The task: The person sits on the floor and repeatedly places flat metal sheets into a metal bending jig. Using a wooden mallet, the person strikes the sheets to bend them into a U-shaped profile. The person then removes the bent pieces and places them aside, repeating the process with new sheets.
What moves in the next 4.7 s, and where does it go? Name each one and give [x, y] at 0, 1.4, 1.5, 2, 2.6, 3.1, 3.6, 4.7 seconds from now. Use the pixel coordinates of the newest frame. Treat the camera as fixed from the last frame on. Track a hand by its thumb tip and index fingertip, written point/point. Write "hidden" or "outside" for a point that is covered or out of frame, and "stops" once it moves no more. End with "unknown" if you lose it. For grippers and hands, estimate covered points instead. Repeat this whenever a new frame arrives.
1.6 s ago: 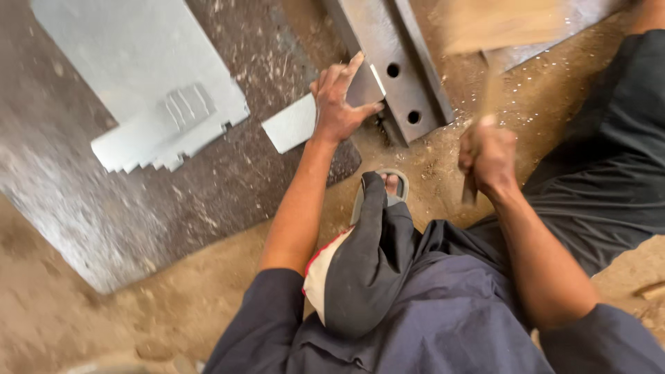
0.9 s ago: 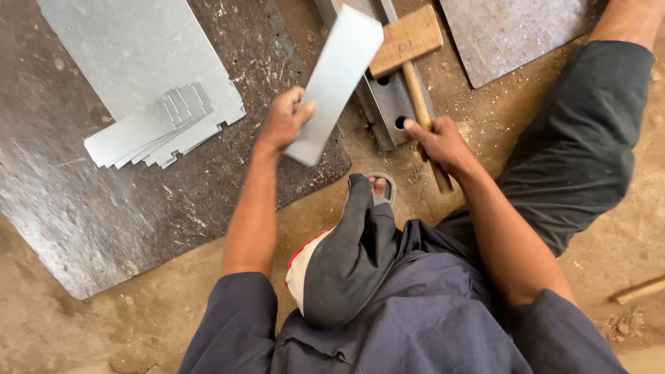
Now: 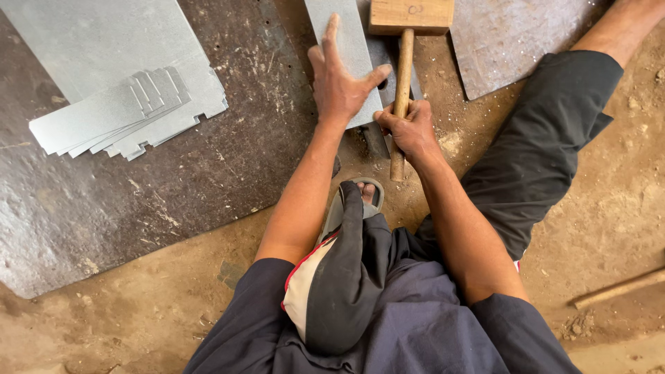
wooden mallet: [409, 21] [468, 104] [431, 71] [447, 67] [397, 32] [394, 18] outside outside
narrow sheet metal strip: [348, 47] [342, 48] [339, 37] [336, 39] [336, 59] [336, 50] [345, 47] [344, 49]
left hand: [386, 71]/[331, 16] [354, 42]/[317, 10] [355, 40]/[316, 6] [355, 39]/[313, 1] [374, 79]/[335, 41] [364, 39]/outside [366, 44]/outside [369, 39]/outside
right hand: [377, 114]/[384, 119] [424, 171]/[428, 181] [431, 165]/[429, 183] [441, 157]/[433, 182] [389, 116]/[399, 140] [392, 104]/[396, 127] [416, 53]/[416, 86] [438, 64]/[428, 98]

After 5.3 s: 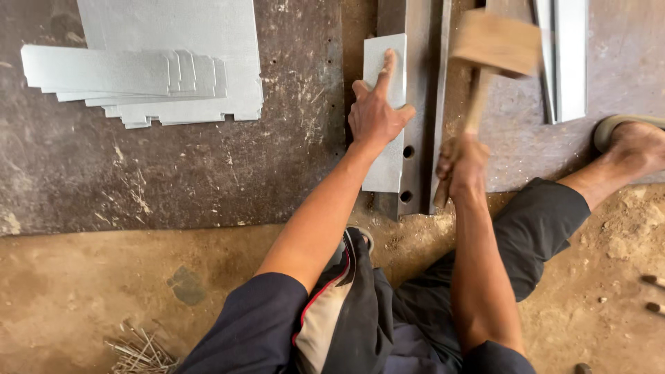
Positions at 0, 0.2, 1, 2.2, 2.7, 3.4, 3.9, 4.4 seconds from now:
wooden mallet: [494, 50] [464, 48] [434, 101] [483, 149] [460, 158] [547, 161] [500, 89] [450, 122]
narrow sheet metal strip: [387, 109] [386, 111] [375, 104] [372, 101] [371, 106] [373, 105] [374, 94] [379, 94]
left hand: [406, 112]/[387, 51] [409, 109]/[388, 50] [379, 159]/[379, 92] [373, 142]/[379, 79] [369, 143]/[373, 80] [377, 148]/[379, 82] [378, 149]/[377, 84] [383, 157]/[380, 93]
right hand: [469, 133]/[456, 149] [460, 131]/[449, 151] [411, 168]/[407, 193] [432, 227]/[419, 242] [416, 241]/[405, 257] [441, 204]/[423, 219] [445, 157]/[427, 175] [436, 198]/[422, 220]

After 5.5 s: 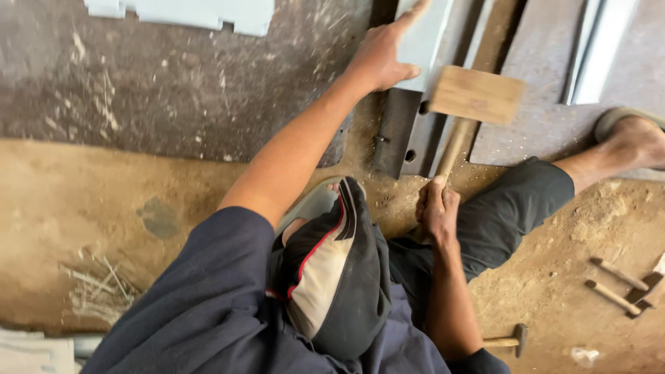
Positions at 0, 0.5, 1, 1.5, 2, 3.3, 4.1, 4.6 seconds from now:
wooden mallet: [475, 101] [594, 150] [522, 107] [488, 65] [565, 47] [493, 23] [451, 71] [459, 49]
narrow sheet metal strip: [424, 23] [407, 52] [411, 51] [410, 44] [414, 41] [411, 35] [368, 58] [394, 51]
left hand: [414, 73]/outside [424, 48]/outside [420, 62]/outside [421, 61]/outside [424, 62]/outside [420, 57]/outside [365, 87]/[372, 90] [372, 59]/[362, 71]
right hand: [441, 178]/[428, 200] [475, 194]/[452, 196] [467, 178]/[441, 189] [460, 152]/[443, 166] [477, 127]/[459, 144] [461, 110]/[449, 137] [410, 144]/[393, 168] [408, 123]/[394, 141]

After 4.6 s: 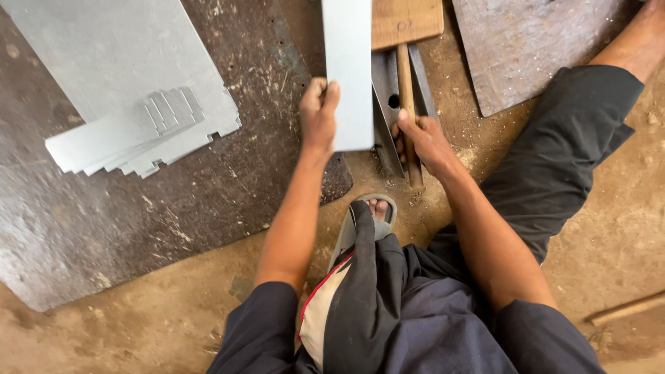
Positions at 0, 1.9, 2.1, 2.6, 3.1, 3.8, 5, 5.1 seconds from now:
wooden mallet: [404, 26] [582, 155] [540, 68] [427, 76] [404, 36] outside outside outside
narrow sheet metal strip: [349, 68] [354, 62] [353, 56] [345, 42] [349, 71] [360, 62] stops
left hand: [335, 86]/[333, 100] [366, 48]/[333, 21] [366, 53]/[330, 25] [369, 54]/[326, 9] [383, 79]/[328, 35] [382, 66]/[337, 10] stops
right hand: [399, 116]/[398, 138] [459, 197]/[450, 201] [477, 170]/[459, 189] [438, 164]/[440, 193] [389, 139]/[405, 155] [431, 74]/[427, 108] [430, 99]/[435, 116] [442, 91]/[438, 121]

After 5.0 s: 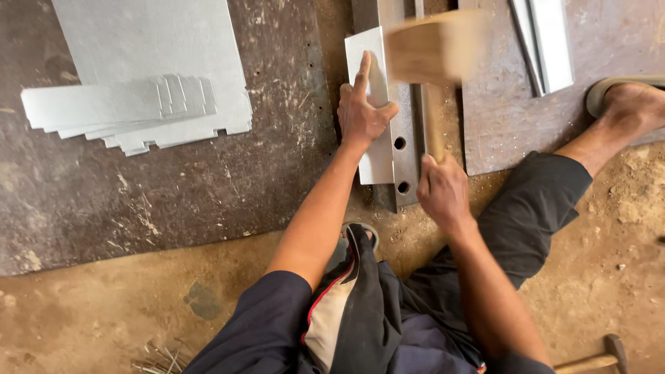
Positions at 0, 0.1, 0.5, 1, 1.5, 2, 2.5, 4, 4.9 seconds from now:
wooden mallet: [432, 54] [467, 31] [560, 28] [437, 40] [418, 77] [431, 85] [464, 74] [525, 129] [421, 46]
left hand: [392, 110]/[363, 54] [389, 111]/[364, 52] [392, 109]/[365, 54] [387, 108]/[363, 54] [390, 109]/[362, 58] [378, 155]/[362, 85] [379, 151]/[364, 80] [376, 158]/[370, 93] [374, 162]/[363, 96]
right hand: [433, 150]/[433, 165] [446, 146]/[436, 170] [472, 120]/[452, 138] [436, 125]/[431, 150] [384, 165]/[397, 179] [411, 162]/[415, 184] [439, 168]/[434, 189] [441, 181]/[425, 200] [424, 123]/[418, 150]

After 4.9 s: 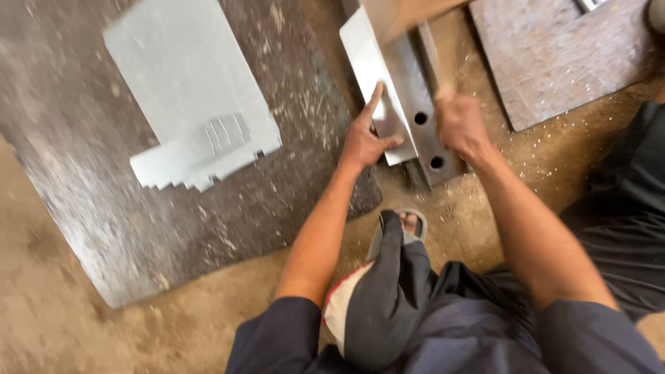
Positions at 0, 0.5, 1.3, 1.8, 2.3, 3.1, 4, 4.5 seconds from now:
wooden mallet: [418, 15] [475, 66] [523, 79] [547, 97] [488, 120] [458, 108] [483, 113] [607, 167]
narrow sheet metal strip: [378, 85] [377, 91] [379, 96] [382, 98] [380, 94] [373, 108] [397, 97] [395, 102]
left hand: [405, 146]/[378, 85] [402, 143]/[376, 84] [398, 141]/[374, 82] [405, 141]/[377, 79] [408, 141]/[373, 84] [391, 139]/[379, 122] [399, 109]/[399, 99] [397, 111]/[395, 100]
right hand: [446, 91]/[447, 121] [461, 105]/[452, 132] [482, 157]/[470, 180] [512, 172]/[491, 201] [481, 204]/[475, 231] [465, 180]/[467, 209] [477, 204]/[486, 218] [486, 215]/[482, 231]

